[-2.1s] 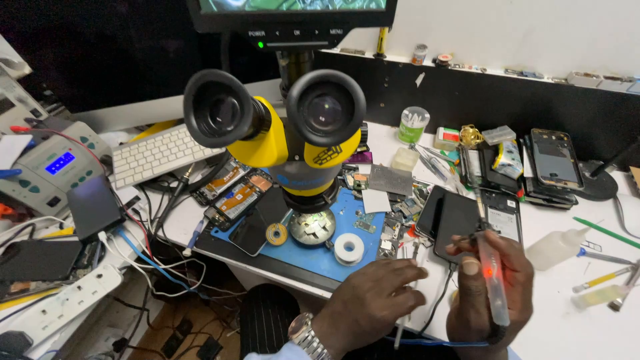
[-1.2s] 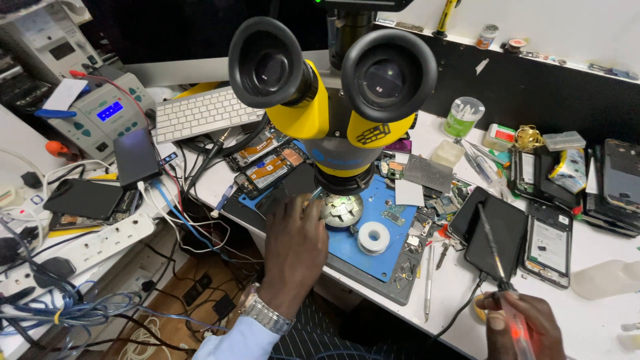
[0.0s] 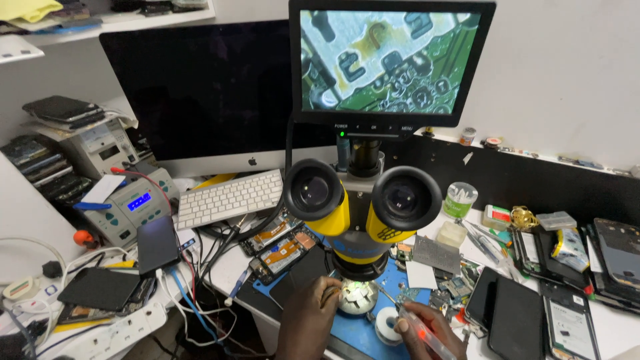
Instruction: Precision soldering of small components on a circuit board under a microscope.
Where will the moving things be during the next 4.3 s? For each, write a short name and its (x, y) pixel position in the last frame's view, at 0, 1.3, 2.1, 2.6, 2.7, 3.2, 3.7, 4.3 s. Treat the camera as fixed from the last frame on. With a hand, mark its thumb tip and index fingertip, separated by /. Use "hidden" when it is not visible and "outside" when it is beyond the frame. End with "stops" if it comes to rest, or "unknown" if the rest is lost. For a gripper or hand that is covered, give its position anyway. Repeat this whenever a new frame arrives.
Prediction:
right hand: (399, 313)/(404, 306) (403, 325)/(410, 317) stops

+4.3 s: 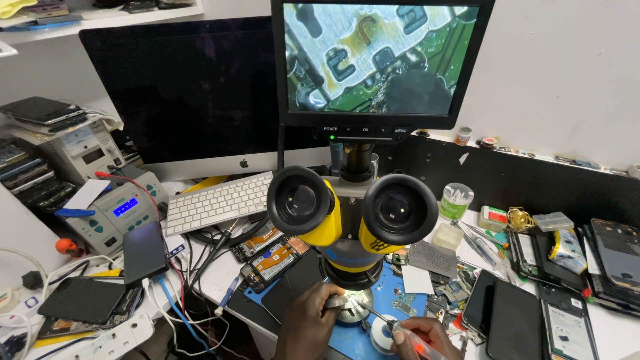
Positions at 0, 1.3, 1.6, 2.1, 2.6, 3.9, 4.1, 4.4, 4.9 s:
soldering iron with clear red-lit handle: (405, 334) (403, 337) (402, 336) (401, 335) (400, 335) (448, 331) (509, 336) outside outside
small yellow and grey spool of desoldering wick: (336, 301) (335, 303) (335, 303) (334, 302) (334, 302) (324, 286) stops
left hand: (335, 304)/(342, 294) (335, 304)/(341, 295) (338, 302)/(341, 294) (334, 307)/(341, 293) (334, 304)/(341, 293) (333, 302)/(347, 297) outside/(443, 356) outside outside
right hand: (395, 327)/(401, 323) (389, 332)/(399, 325) (390, 333)/(399, 326) (390, 333)/(397, 326) (390, 333)/(398, 325) (435, 329)/(436, 312) (485, 351)/(503, 323) outside outside

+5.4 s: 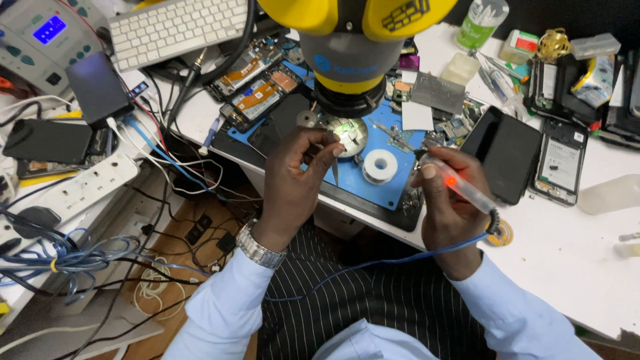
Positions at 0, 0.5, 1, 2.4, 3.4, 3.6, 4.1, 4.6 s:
soldering iron with clear red-lit handle: (436, 168) (408, 154) (407, 156) (403, 164) stops
thin metal tweezers: (334, 163) (287, 112) (295, 116) (302, 122) stops
left hand: (337, 140)/(340, 134) (304, 112)/(305, 111) (308, 119)/(307, 114) (314, 126)/(313, 123) (316, 128)/(316, 125) stops
right hand: (428, 165)/(432, 149) (406, 146)/(401, 142) (400, 150)/(402, 145) (394, 153)/(397, 159) (389, 154)/(397, 157) stops

